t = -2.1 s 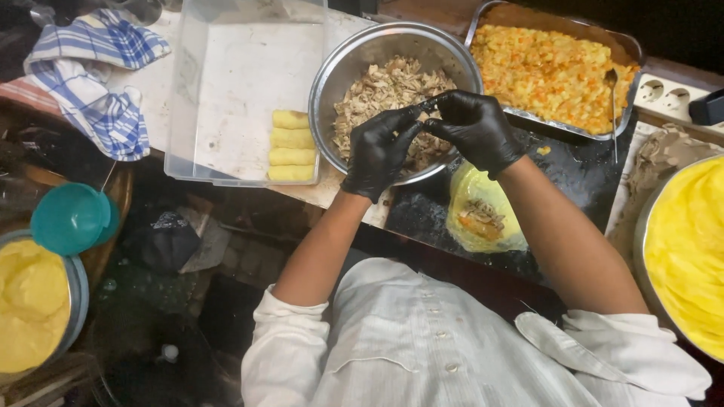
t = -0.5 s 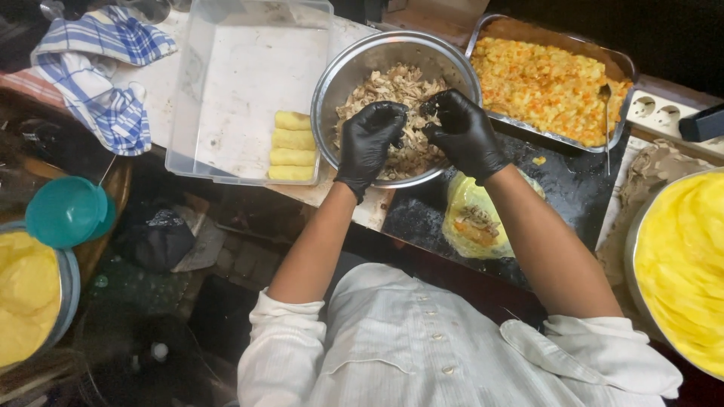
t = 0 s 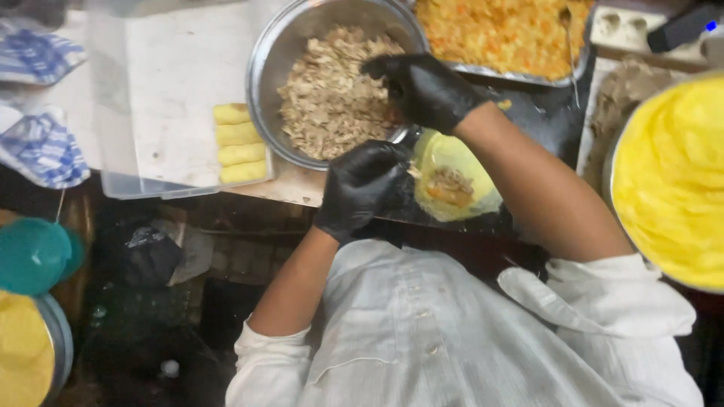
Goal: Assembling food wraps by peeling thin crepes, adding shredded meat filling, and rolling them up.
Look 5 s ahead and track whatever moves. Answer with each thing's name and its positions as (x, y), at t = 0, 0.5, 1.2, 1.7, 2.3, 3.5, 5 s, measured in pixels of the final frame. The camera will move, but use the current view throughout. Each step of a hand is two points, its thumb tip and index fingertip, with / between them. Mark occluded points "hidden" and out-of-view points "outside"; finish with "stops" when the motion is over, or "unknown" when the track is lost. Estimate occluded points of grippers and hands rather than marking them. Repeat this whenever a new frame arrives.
pinch of shredded meat: (413, 171) (466, 190) (455, 190) (456, 186) (457, 188) (455, 189) hidden
left hand: (401, 165)/(401, 156) (461, 192)/(468, 186) (447, 194)/(454, 181) (443, 206)/(450, 188) (446, 201)/(454, 177) (422, 211)/(427, 190) (454, 173)/(451, 172)
right hand: (382, 97)/(365, 78) (487, 168)/(485, 154) (471, 203)/(468, 186) (468, 194)/(469, 180) (475, 204)/(472, 185) (465, 229)/(466, 223) (477, 180)/(477, 174)

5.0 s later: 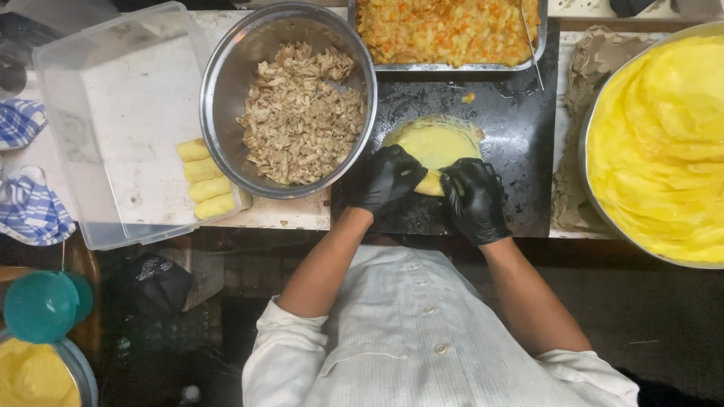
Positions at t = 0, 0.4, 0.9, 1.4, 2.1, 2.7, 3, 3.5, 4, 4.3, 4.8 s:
thin yellow crepe: (433, 156) (435, 152) (434, 152) (439, 157) (418, 156) (431, 154) (431, 154) (436, 149) stops
left hand: (424, 171)/(420, 171) (428, 171)/(425, 164) (418, 193)/(420, 174) (429, 197)/(436, 171) (411, 191)/(404, 161) (422, 192)/(427, 175) (425, 200)/(430, 185) (423, 168)/(430, 141) (423, 187)/(418, 145) (425, 184)/(428, 162) (429, 155)/(426, 142)
right hand: (445, 177)/(445, 170) (428, 198)/(428, 181) (431, 195)/(433, 174) (478, 200)/(481, 186) (429, 204)/(428, 186) (429, 199)/(425, 181) (427, 197)/(430, 171) (433, 166)/(441, 140) (445, 190)/(457, 163) (444, 184)/(444, 163) (439, 176)/(441, 157)

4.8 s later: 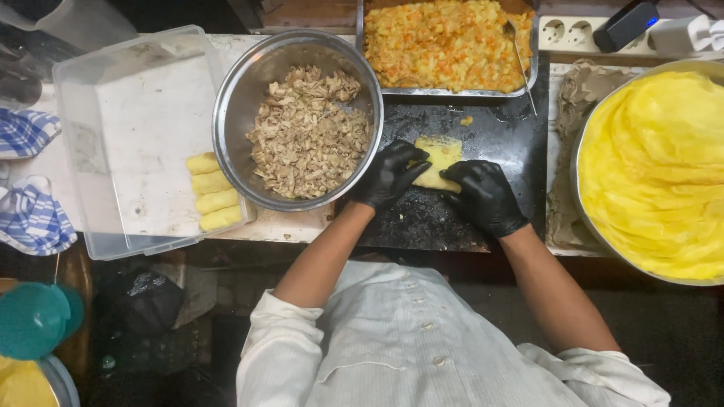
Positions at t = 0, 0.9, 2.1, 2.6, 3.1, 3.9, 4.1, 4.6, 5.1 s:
thin yellow crepe: (438, 165) (439, 155) (444, 140) (445, 178) (397, 245) (205, 142) (204, 150) (209, 149) (215, 148)
left hand: (431, 173)/(428, 161) (434, 143)/(431, 137) (433, 148)/(431, 125) (438, 185)/(434, 159) (386, 261)/(384, 254) (206, 163)/(204, 142) (205, 140)/(205, 142) (221, 150)/(216, 108) (441, 157)/(454, 128)
right hand: (440, 193)/(442, 176) (439, 171)/(441, 154) (436, 155)/(438, 128) (437, 190)/(435, 168) (414, 254)/(407, 203) (427, 234)/(415, 213) (426, 231)/(415, 211) (432, 223)/(437, 197) outside

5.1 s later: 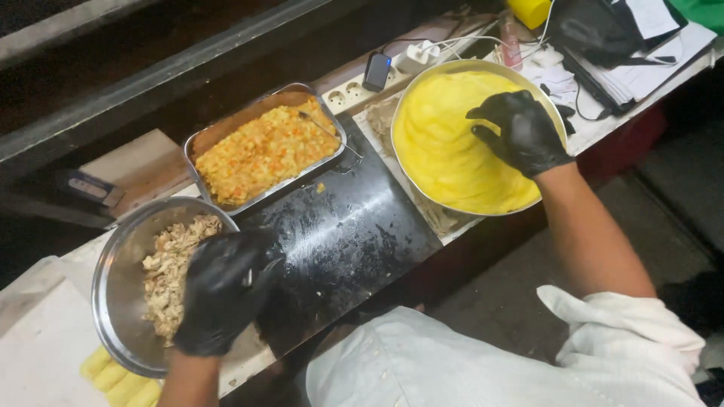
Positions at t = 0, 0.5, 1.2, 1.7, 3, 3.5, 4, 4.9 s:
thin yellow crepe: (458, 107) (458, 107) (463, 107) (474, 107) (464, 103) (460, 112) (454, 104) (460, 91)
left hand: (274, 253)/(267, 229) (449, 148)/(446, 130) (461, 114)/(465, 98) (469, 125)/(467, 123) (455, 113)/(453, 108) (456, 105)/(458, 103) (451, 80)/(452, 71) (427, 66)/(435, 62)
right hand: (474, 127)/(472, 114) (477, 117)/(479, 115) (469, 101)/(465, 92) (459, 95)/(457, 91) (473, 107)/(471, 94) (456, 123)/(462, 106) (455, 144)/(460, 134) (490, 59)/(488, 38)

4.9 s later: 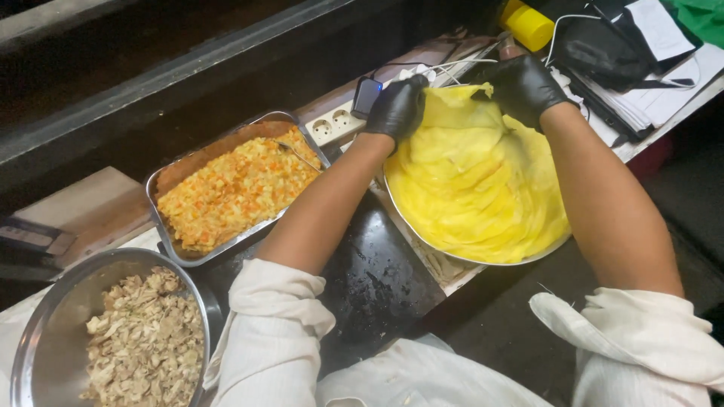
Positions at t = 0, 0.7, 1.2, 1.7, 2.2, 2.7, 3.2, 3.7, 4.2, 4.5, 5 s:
thin yellow crepe: (458, 119) (526, 59) (364, 225) (321, 286) (312, 296) (328, 289) (329, 296) (333, 287) (330, 297) (330, 288) (323, 292)
left hand: (420, 91)/(429, 86) (529, 7)/outside (377, 190)/(376, 214) (277, 307)/(276, 279) (324, 372)/(320, 355) (285, 313)/(259, 292) (273, 322)/(254, 309) (293, 278)/(279, 260) (288, 259)/(285, 251) (301, 310)/(290, 282) outside
right hand: (491, 82)/(487, 60) (572, 65)/(570, 30) (407, 251)/(385, 189) (327, 282)/(315, 261) (340, 350)/(324, 351) (333, 289)/(332, 264) (326, 276)/(319, 250) (326, 379)/(312, 355) (309, 288)/(301, 249) (314, 298)/(301, 287) (123, 362)/(95, 360)

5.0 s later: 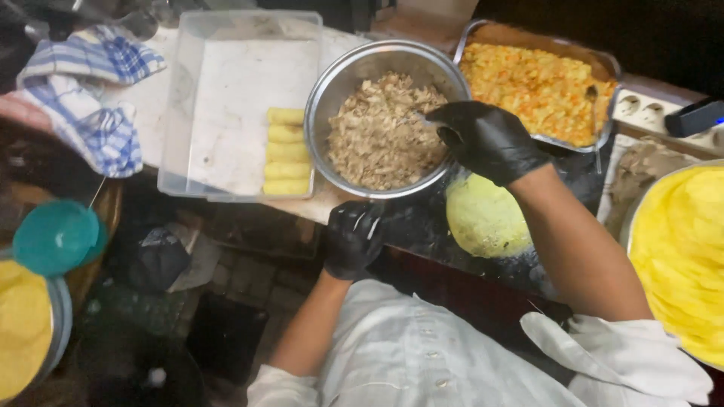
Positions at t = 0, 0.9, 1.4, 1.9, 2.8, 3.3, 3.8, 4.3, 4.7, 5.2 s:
lump of orange vegetable filling: hidden (508, 95) (506, 100) (513, 197) (491, 234) (494, 232) (490, 231) (486, 230) (491, 231) (484, 233)
left hand: (386, 227)/(386, 207) (444, 233)/(436, 225) (443, 230)/(434, 222) (438, 231)/(436, 217) (487, 243)/(492, 224) (489, 242)/(494, 226) (489, 246)/(500, 233) (467, 239)/(479, 223) (471, 226)/(489, 221) (472, 239)/(475, 226)
right hand: (447, 129)/(436, 113) (501, 105)/(504, 84) (508, 104)/(504, 88) (522, 197)/(513, 175) (494, 246)/(501, 229) (495, 246)/(505, 231) (506, 245)/(513, 233) (522, 237)/(528, 221) (587, 118)/(598, 105) (478, 117)/(476, 101)

